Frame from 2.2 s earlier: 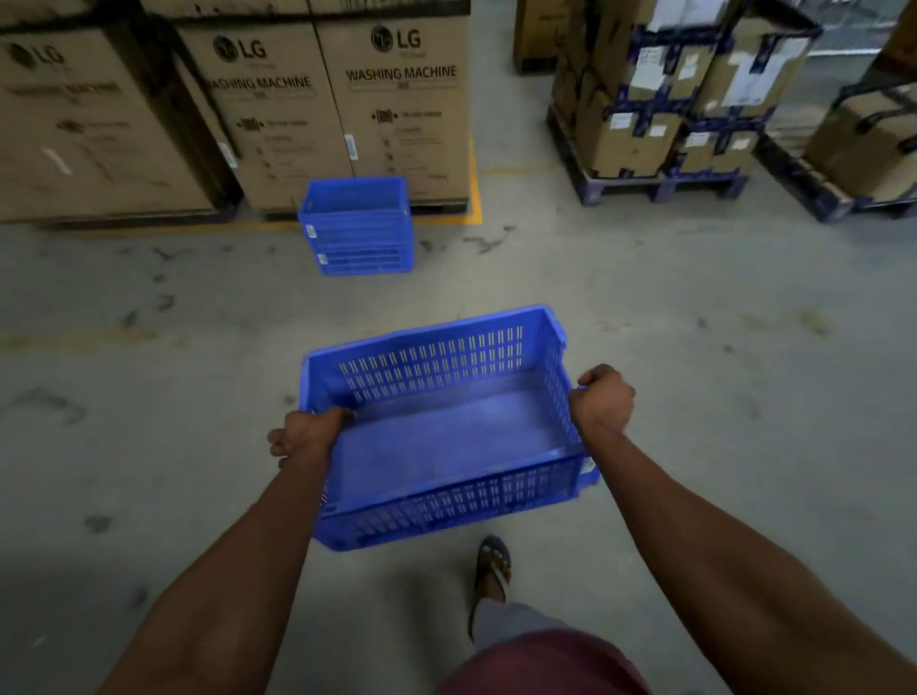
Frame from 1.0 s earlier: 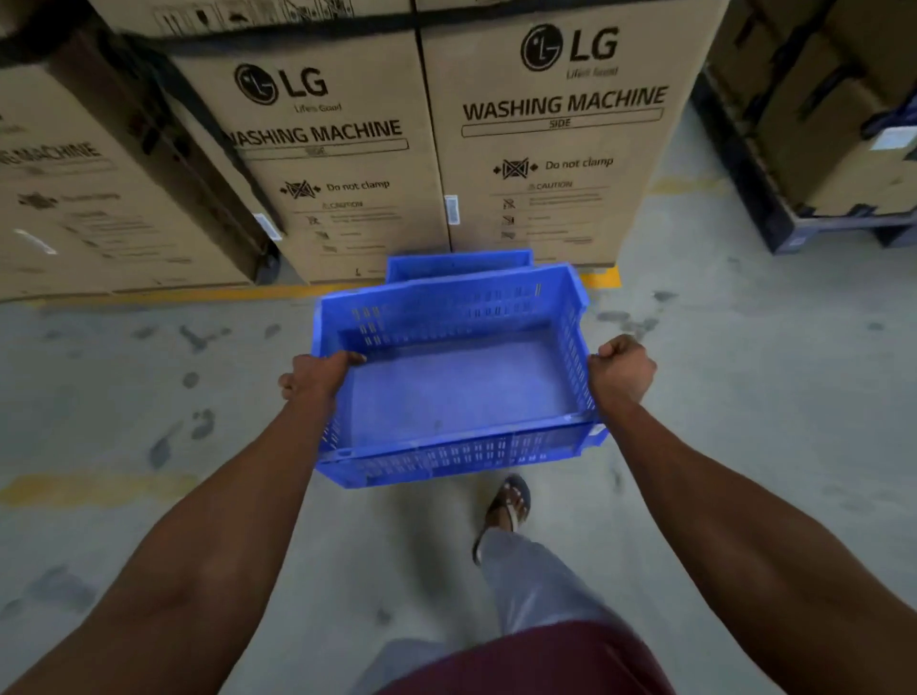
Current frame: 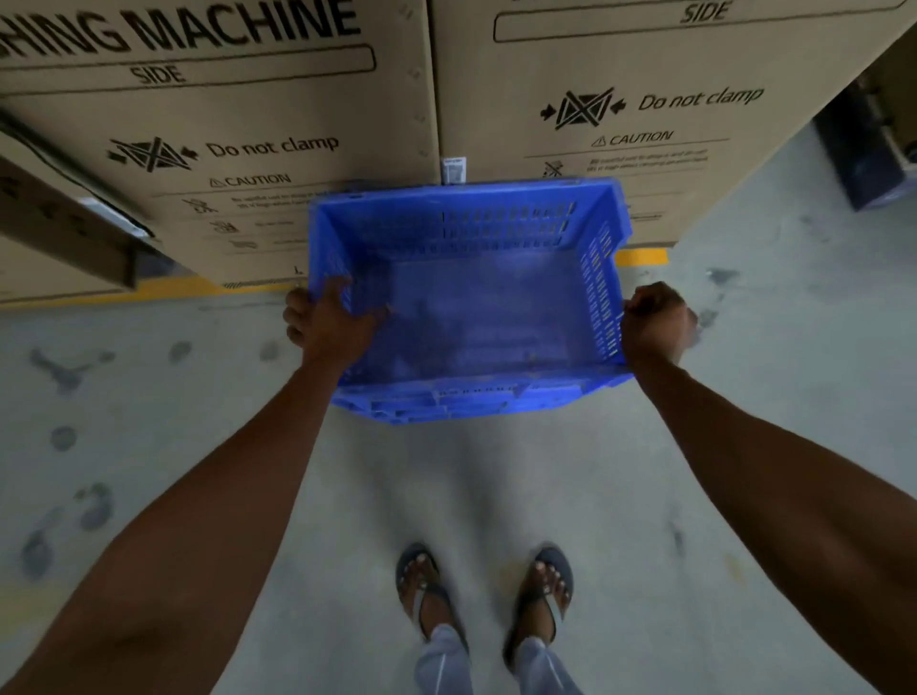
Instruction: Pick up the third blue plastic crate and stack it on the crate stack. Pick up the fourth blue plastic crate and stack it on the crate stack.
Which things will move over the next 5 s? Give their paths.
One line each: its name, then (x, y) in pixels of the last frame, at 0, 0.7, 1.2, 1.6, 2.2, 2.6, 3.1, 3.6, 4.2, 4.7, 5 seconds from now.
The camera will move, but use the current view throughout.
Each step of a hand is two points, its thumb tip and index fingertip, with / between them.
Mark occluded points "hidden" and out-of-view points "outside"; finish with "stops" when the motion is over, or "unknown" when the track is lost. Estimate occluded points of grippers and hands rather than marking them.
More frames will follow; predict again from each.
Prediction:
blue crate with solid bottom and broken rim: (470, 294) (462, 295) (427, 333) (423, 343) (422, 346) (426, 340) (431, 341) (429, 338) (421, 351) stops
left hand: (394, 311)/(355, 288) (366, 373)/(369, 363) (356, 426)/(359, 407) (349, 448)/(353, 430) (370, 438)/(353, 396) (421, 487)/(371, 407) (441, 527)/(375, 417) (416, 529)/(372, 403) (408, 622)/(381, 561) outside outside
right hand: (636, 311)/(627, 305) (548, 389)/(522, 359) (543, 387)/(513, 363) (543, 408)/(504, 383) (542, 398)/(539, 373) (550, 400)/(539, 366) (513, 466)/(506, 381) (504, 462)/(499, 374) (517, 614)/(518, 554) outside outside

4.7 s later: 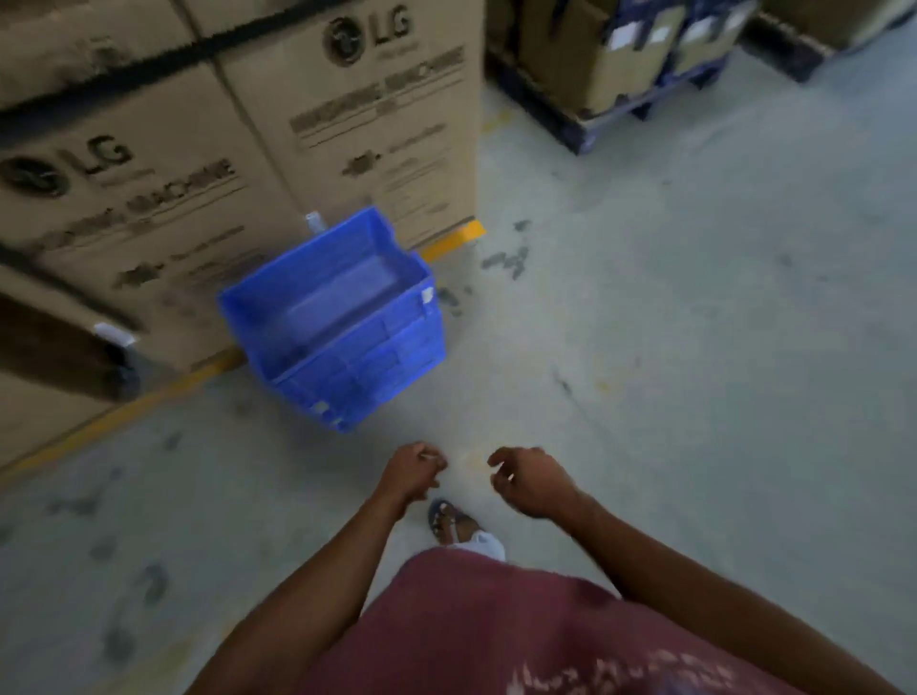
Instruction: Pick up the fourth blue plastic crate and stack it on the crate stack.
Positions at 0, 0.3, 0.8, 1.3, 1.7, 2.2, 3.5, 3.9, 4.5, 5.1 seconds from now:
left hand: (441, 471)/(442, 471) (549, 570)/(547, 570) outside outside outside outside outside outside outside outside
right hand: (497, 480)/(492, 468) (628, 637)/(624, 610) outside outside outside outside outside outside outside outside

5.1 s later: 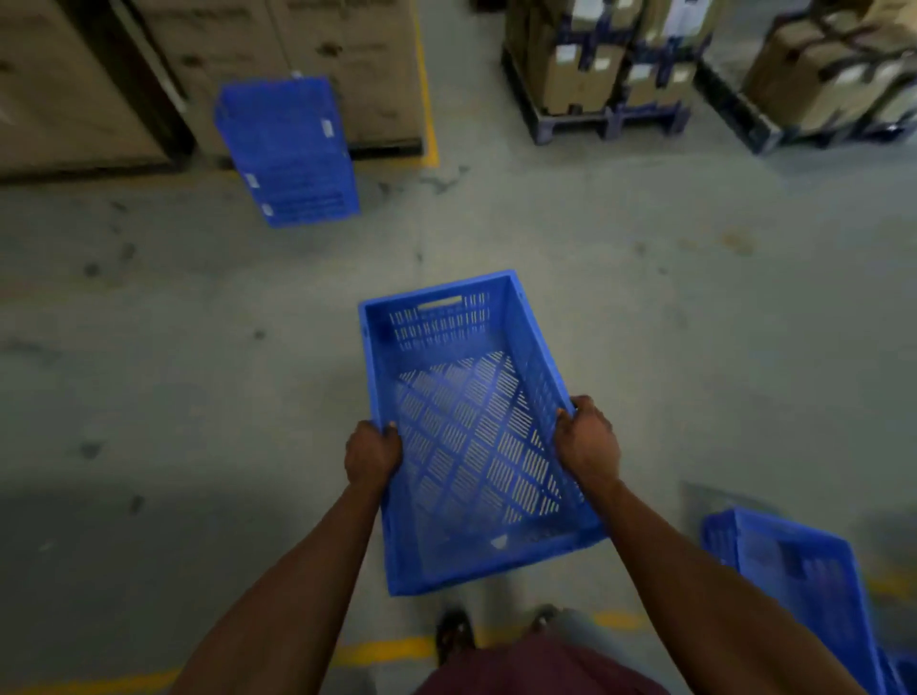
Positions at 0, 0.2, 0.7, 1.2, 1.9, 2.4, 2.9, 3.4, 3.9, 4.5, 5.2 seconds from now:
blue crate with diamond lattice bottom: (476, 433) (435, 377) (362, 235) (281, 144) (244, 81) (254, 89) (250, 72) (265, 72) stops
left hand: (391, 423)/(378, 440) (352, 354)/(346, 373) (286, 198)/(283, 227) (206, 118)/(205, 122) (218, 67)/(215, 66) (241, 72)/(238, 68) (197, 46)/(193, 54) (193, 65)/(192, 72) (194, 61)/(192, 67) (194, 68)/(192, 72) (240, 68)/(241, 70)
right hand: (562, 413)/(570, 412) (509, 340)/(517, 342) (402, 166)/(410, 171) (301, 76)/(308, 79) (262, 23)/(262, 21) (264, 42)/(269, 42) (224, 70)/(236, 74) (257, 63)/(254, 66) (258, 67)/(255, 71) (262, 69)/(258, 70) (299, 55)/(296, 58)

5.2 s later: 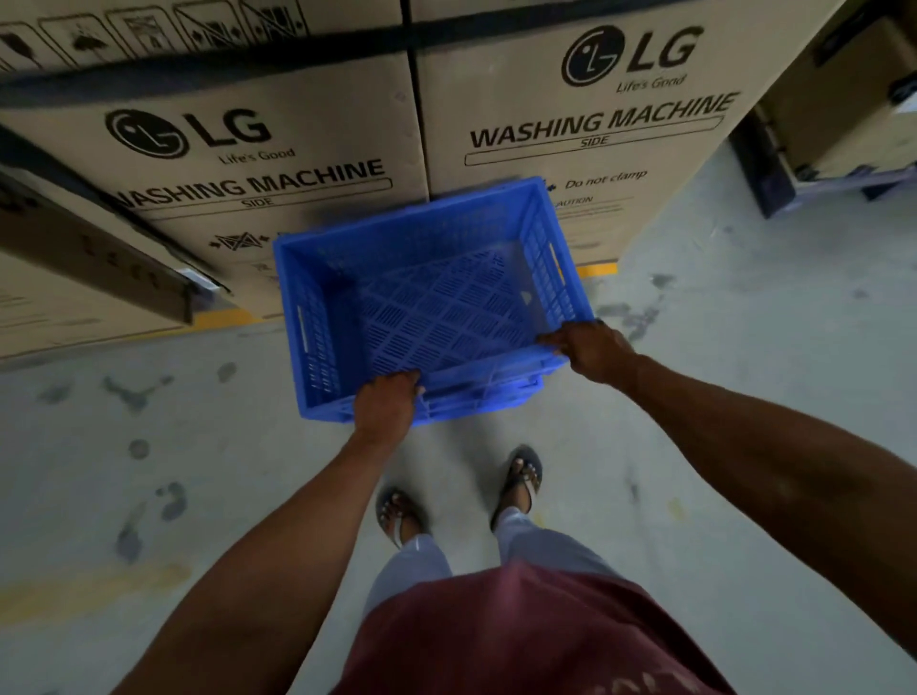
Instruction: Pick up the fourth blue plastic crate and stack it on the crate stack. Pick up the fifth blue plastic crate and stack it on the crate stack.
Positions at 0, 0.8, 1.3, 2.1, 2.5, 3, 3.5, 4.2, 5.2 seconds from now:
blue crate with diamond lattice bottom: (434, 304) (432, 299) (433, 303) (426, 306) (436, 307) (435, 302) (433, 305) (463, 305) (463, 305)
left hand: (418, 388)/(415, 380) (423, 377)/(421, 374) (418, 377)/(417, 365) (426, 377)/(429, 368) (404, 377)/(412, 366) (420, 378)/(420, 377) (445, 383)/(436, 374) (468, 459)/(463, 461) outside
right hand: (561, 349)/(538, 337) (574, 352)/(546, 335) (569, 355)/(545, 341) (571, 367)/(544, 348) (548, 368)/(529, 354) (572, 357)/(544, 338) (572, 361)/(542, 346) (534, 470)/(525, 456) outside

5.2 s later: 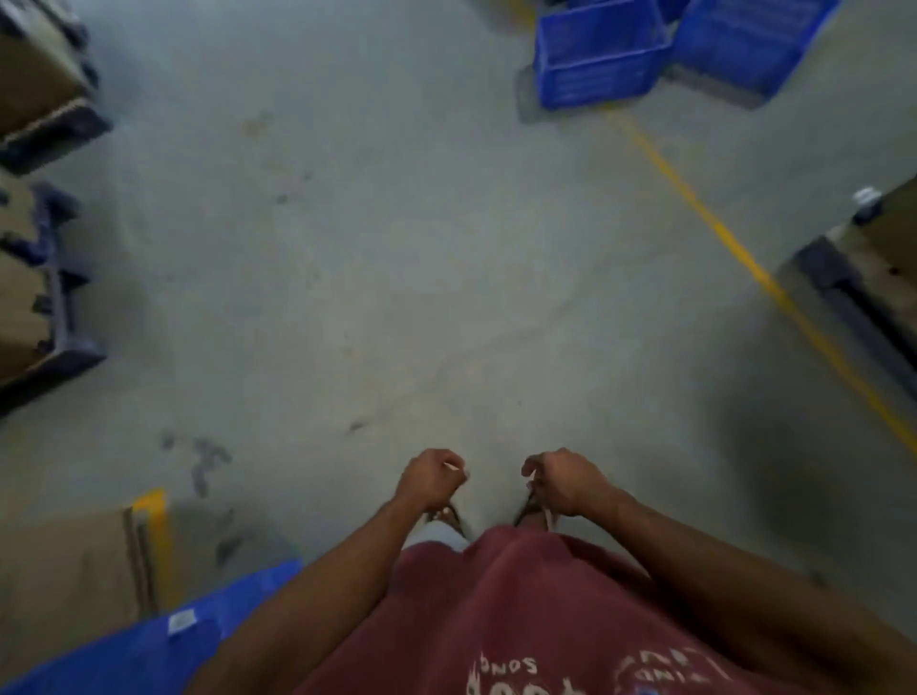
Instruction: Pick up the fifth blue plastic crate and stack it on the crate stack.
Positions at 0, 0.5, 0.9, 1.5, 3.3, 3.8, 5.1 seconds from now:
blue crate with clear plastic lining: (602, 53) (602, 53) (602, 53) (602, 53) (599, 27) outside (607, 89)
left hand: (467, 479)/(464, 478) (622, 243)/(624, 240) (681, 63)/(676, 68) outside (591, 43)/(585, 48) outside (687, 81)/(691, 104)
right hand: (530, 486)/(525, 476) (658, 263)/(649, 264) (720, 77)/(715, 83) outside outside outside (546, 5)/(523, 22)

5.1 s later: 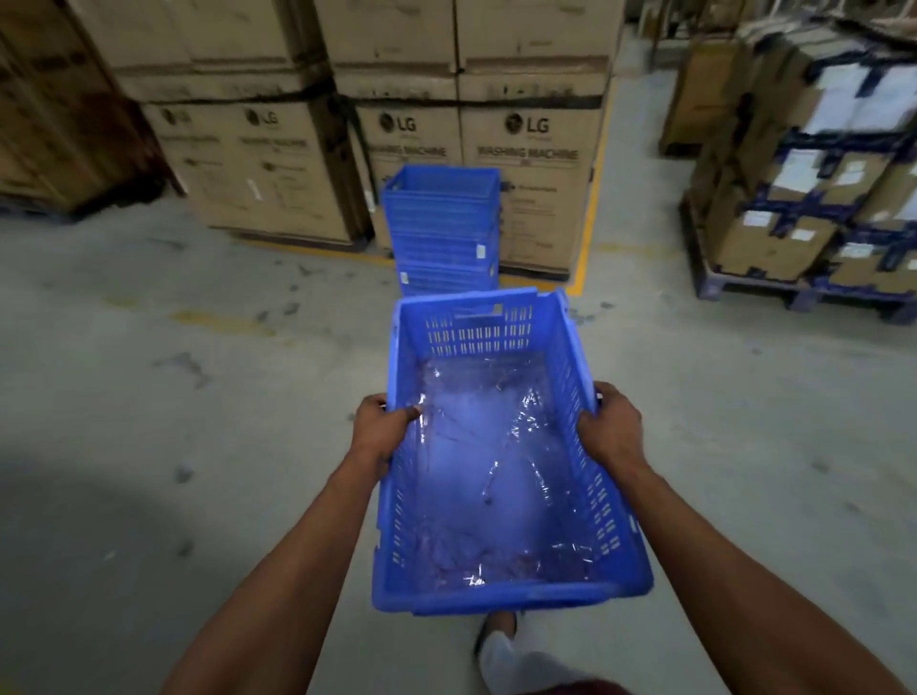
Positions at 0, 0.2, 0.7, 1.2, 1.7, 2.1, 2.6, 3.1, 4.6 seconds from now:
blue crate with clear plastic lining: (499, 451) (457, 372) (409, 255) (413, 162) (429, 105) (422, 106) (422, 118) (421, 133) (430, 127)
left hand: (421, 413)/(409, 410) (390, 351)/(385, 352) (350, 244)/(343, 251) (371, 153)/(368, 163) (399, 129)/(398, 126) (410, 135)/(410, 135) (389, 143)/(387, 160) (383, 135)/(378, 136) (387, 144)/(386, 132)
right hand: (585, 418)/(584, 397) (529, 349)/(527, 334) (456, 240)/(456, 237) (450, 138)/(449, 133) (443, 92)/(441, 87) (420, 118)/(428, 123) (435, 136)/(443, 146) (465, 142)/(472, 135) (485, 132)/(488, 128)

